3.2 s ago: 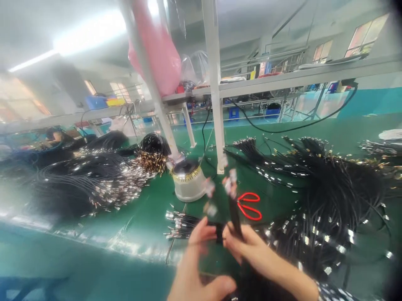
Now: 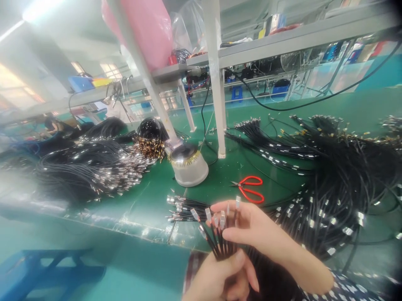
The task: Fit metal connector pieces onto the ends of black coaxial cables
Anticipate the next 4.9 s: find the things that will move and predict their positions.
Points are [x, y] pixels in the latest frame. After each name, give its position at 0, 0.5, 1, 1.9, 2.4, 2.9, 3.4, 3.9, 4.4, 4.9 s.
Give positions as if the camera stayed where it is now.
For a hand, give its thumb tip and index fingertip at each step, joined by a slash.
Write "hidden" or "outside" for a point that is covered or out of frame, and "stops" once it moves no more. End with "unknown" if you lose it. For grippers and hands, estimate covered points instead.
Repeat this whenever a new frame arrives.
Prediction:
bunch of black cables with metal connectors: [221, 241] [214, 236] [196, 247] [178, 240] [179, 240] [179, 241] [180, 247] [186, 260] [186, 262] [184, 256]
small piece of yellow tape: hidden hidden hidden hidden hidden [198, 151] [206, 201] [213, 228] [214, 224] [211, 231]
left hand: [238, 248]/[254, 286] [233, 241]/[247, 278] [217, 241]/[232, 248] [199, 231]/[206, 237] unknown
right hand: [222, 239]/[210, 211] [222, 236]/[220, 217] [217, 231]/[220, 221] [201, 156]/[200, 157] [197, 151]/[198, 150] [196, 151]/[198, 149] [204, 198]/[207, 198] [214, 231]/[220, 238] [213, 230]/[219, 236] [212, 232]/[217, 240]

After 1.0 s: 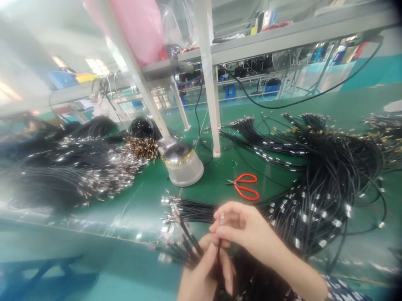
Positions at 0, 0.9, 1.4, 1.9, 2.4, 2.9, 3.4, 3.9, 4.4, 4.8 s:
bunch of black cables with metal connectors: [192, 249] [174, 243] [174, 243] [174, 244] [176, 251] [182, 263] [182, 266] [179, 260] [180, 254] [178, 249]
small piece of yellow tape: hidden hidden hidden [193, 150] [202, 202] [209, 229] [210, 225] [207, 232] [206, 237] [202, 230]
left hand: [214, 242]/[229, 248] [195, 232]/[203, 237] unknown
right hand: [213, 232]/[216, 221] [195, 156]/[195, 157] [191, 150]/[193, 149] [190, 150]/[193, 148] [199, 198]/[202, 198] [210, 232]/[217, 239] [209, 231]/[216, 236] [208, 233]/[214, 240] [209, 235]/[214, 244] [213, 223]/[204, 228]

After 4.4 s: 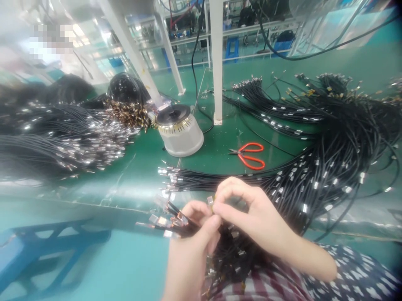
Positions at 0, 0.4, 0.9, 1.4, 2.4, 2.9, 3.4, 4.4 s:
bunch of black cables with metal connectors: [183, 226] [180, 221] [180, 222] [182, 221] [182, 221] [171, 231] [173, 226] [188, 251]
small piece of yellow tape: [212, 207] [207, 201] [209, 203] [208, 202] [231, 175] [240, 164] hidden hidden
small piece of yellow tape: hidden hidden hidden hidden [200, 190] [217, 164] [211, 194] hidden
left hand: [219, 212]/[208, 215] [213, 207]/[208, 213] [213, 209]/[207, 213] [210, 205]/[210, 215] [214, 208]/[216, 220] [192, 210]/[204, 231] [192, 206]/[197, 222] [227, 241]/[242, 272]
right hand: [215, 205]/[222, 214] [220, 194]/[209, 199] [213, 198]/[216, 207] [206, 196]/[215, 209] [206, 211]/[209, 214] [234, 162]/[237, 165] [221, 229]/[215, 219] [202, 234]/[205, 236]

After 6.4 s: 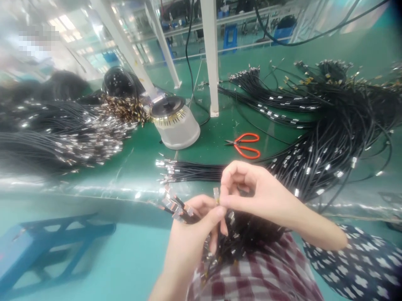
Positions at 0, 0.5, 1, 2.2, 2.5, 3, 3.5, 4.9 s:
left hand: [224, 205]/[221, 215] [225, 206]/[221, 217] [227, 208]/[223, 213] [222, 206]/[220, 219] [223, 207]/[217, 222] [223, 207]/[217, 222] [224, 208]/[217, 221] [218, 202]/[221, 226]
right hand: [221, 204]/[228, 190] [223, 202]/[231, 188] [223, 203]/[231, 190] [225, 186]/[231, 185] [222, 195]/[230, 186] [226, 203]/[237, 194] [222, 204]/[236, 192] [218, 205]/[231, 191]

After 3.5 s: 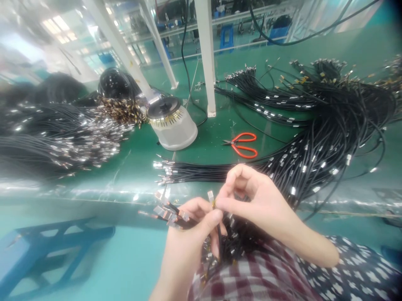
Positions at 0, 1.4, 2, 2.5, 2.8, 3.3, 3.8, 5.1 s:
left hand: [222, 208]/[215, 221] [215, 202]/[219, 227] [218, 207]/[211, 220] [215, 207]/[212, 220] [213, 207]/[216, 216] [216, 210]/[208, 216] [214, 209]/[214, 220] [217, 208]/[211, 212]
right hand: [219, 204]/[233, 192] [215, 205]/[228, 191] [222, 187]/[228, 184] [214, 198]/[231, 188] [211, 199]/[226, 186] [212, 205]/[228, 189] [206, 209]/[214, 187] [189, 211]/[188, 210]

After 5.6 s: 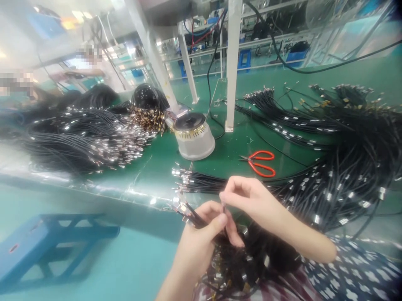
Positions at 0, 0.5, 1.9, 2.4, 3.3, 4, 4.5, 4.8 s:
bunch of black cables with metal connectors: [196, 219] [192, 215] [189, 214] [192, 221] [195, 229] [196, 229] [193, 225] [192, 222]
small piece of yellow tape: hidden hidden [197, 123] [229, 192] [231, 204] [232, 199] [226, 209] [222, 208]
left hand: [228, 213]/[229, 218] [222, 207]/[225, 213] [220, 208]/[222, 215] [224, 211]/[225, 207] [231, 220]/[231, 202] [232, 219]/[231, 202] [227, 211]/[227, 208] [227, 213]/[223, 221]
right hand: [217, 195]/[228, 205] [211, 134]/[211, 138] [198, 129]/[197, 125] [230, 194]/[236, 201] [231, 210]/[239, 216] [232, 209]/[240, 215] [229, 211]/[237, 218] [230, 207]/[229, 210]

